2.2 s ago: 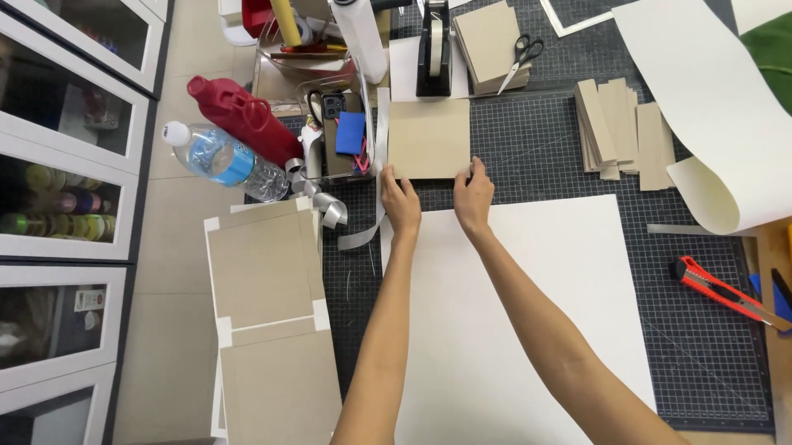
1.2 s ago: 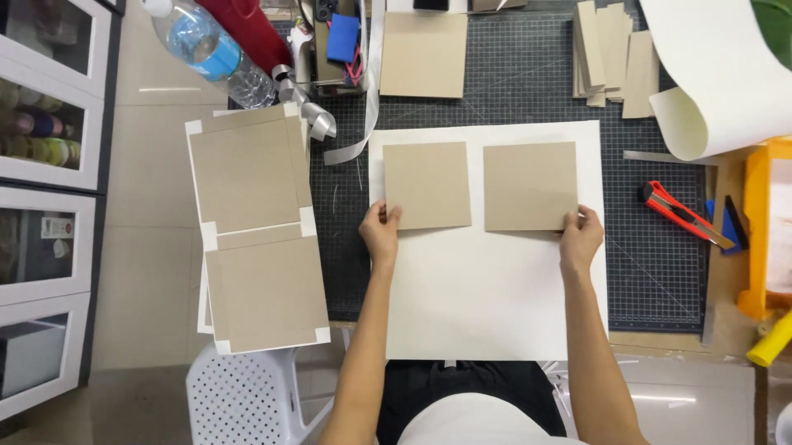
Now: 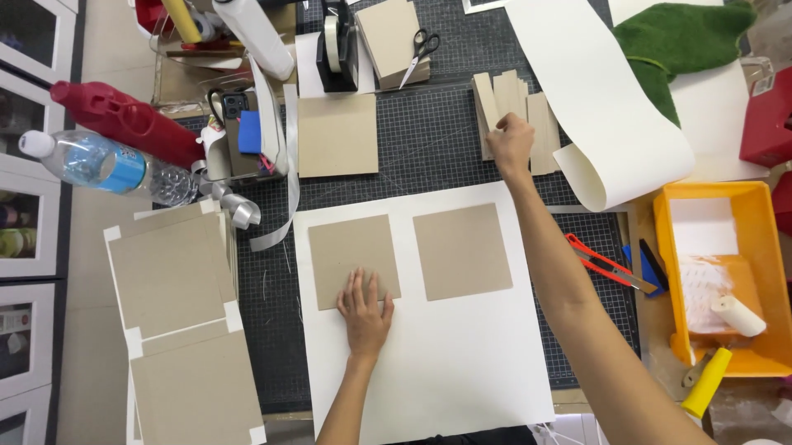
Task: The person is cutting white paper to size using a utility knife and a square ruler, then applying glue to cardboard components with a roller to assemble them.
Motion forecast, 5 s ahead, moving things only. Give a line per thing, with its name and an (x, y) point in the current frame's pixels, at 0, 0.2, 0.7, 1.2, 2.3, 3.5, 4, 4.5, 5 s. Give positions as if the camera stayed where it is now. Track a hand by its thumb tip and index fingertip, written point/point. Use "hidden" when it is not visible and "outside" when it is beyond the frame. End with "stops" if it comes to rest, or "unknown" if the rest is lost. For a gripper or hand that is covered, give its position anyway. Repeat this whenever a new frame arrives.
narrow cardboard strip: hidden hidden hidden (340, 304) (303, 272) stops
narrow cardboard strip: (488, 105) (494, 104) (397, 222) (331, 307) (396, 259) stops
left hand: (388, 296)/(376, 276) (387, 297)/(374, 277) (378, 299)/(369, 283) (343, 330)/(336, 307) (296, 286)/(292, 280) (321, 316)/(312, 295) stops
right hand: (495, 136)/(497, 128) (496, 136)/(503, 126) (413, 251)/(420, 238) (335, 348)/(347, 322) (411, 282)/(409, 268) (397, 284)/(408, 268) stops

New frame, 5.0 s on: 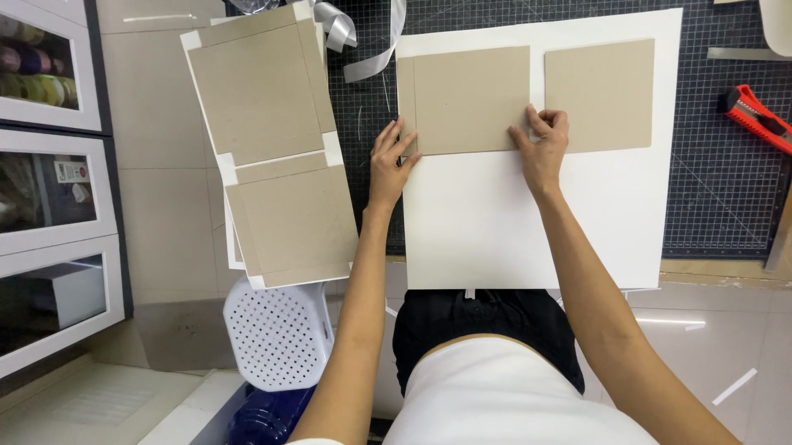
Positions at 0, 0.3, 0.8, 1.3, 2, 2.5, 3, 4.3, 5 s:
left hand: (422, 154)/(417, 132) (423, 153)/(418, 132) (424, 154)/(420, 133) (423, 157)/(429, 136) outside outside outside outside outside
right hand: (511, 129)/(529, 104) (511, 129)/(530, 104) (512, 129)/(532, 104) (544, 127)/(548, 117) outside outside outside outside outside

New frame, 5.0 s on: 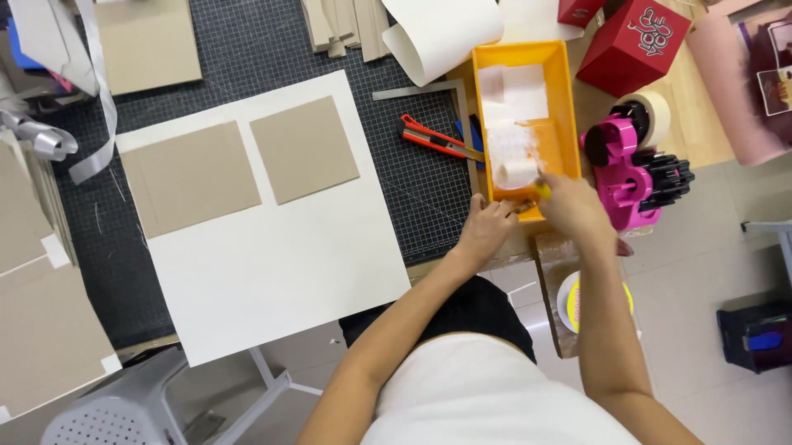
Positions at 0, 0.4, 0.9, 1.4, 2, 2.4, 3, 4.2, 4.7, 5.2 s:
glue roller with yellow handle: (542, 188) (529, 150) (535, 193) (545, 162) (259, 154) (192, 175) (179, 172) (81, 162) (66, 156) (155, 134)
left hand: (511, 219)/(512, 221) (513, 220)/(514, 222) (510, 220)/(516, 221) (510, 217)/(516, 213) (202, 215)/(173, 208) (187, 208)/(151, 202) (229, 212)/(149, 203) (254, 203)/(153, 200) (248, 205)/(146, 202) (239, 207)/(158, 202)
right hand: (540, 195)/(537, 172) (532, 178)/(532, 158) (552, 190)/(536, 166) (555, 169)/(549, 154) (293, 185)/(292, 162) (235, 205)/(229, 183) (220, 200)/(222, 176) (150, 149)/(141, 155) (128, 138)/(123, 144) (212, 128)/(197, 131)

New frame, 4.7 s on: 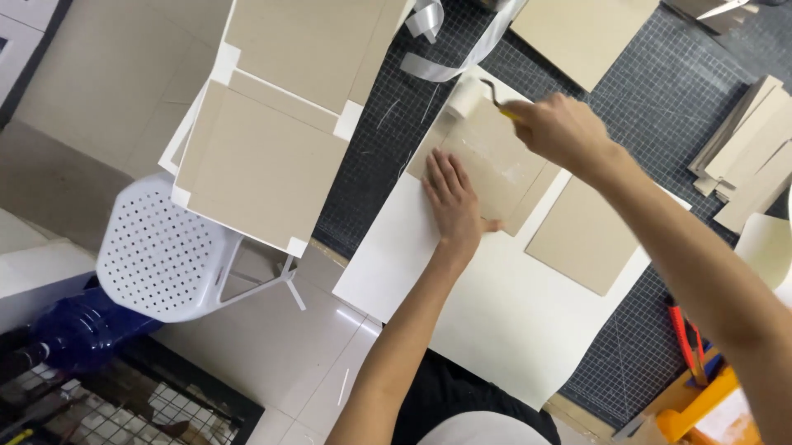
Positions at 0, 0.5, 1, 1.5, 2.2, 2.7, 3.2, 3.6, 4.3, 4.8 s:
glue roller with yellow handle: (504, 110) (592, 171) (588, 169) (545, 168) (565, 185) (540, 212) (554, 197) (566, 224) (532, 201) (536, 198)
left hand: (506, 225)/(451, 152) (505, 227)/(454, 158) (504, 227)/(452, 159) (503, 227)/(447, 155) (505, 230)/(459, 160) (472, 180)/(456, 154) (470, 178)/(458, 152) (473, 185)/(458, 156) stops
right hand: (527, 114)/(508, 106) (595, 178)/(575, 161) (592, 176)/(569, 160) (556, 179)/(535, 165) (562, 206)/(565, 186) (535, 221)/(543, 210) (544, 216)/(549, 206) (531, 243)/(560, 226) (521, 214)/(533, 203) (524, 215)/(536, 201)

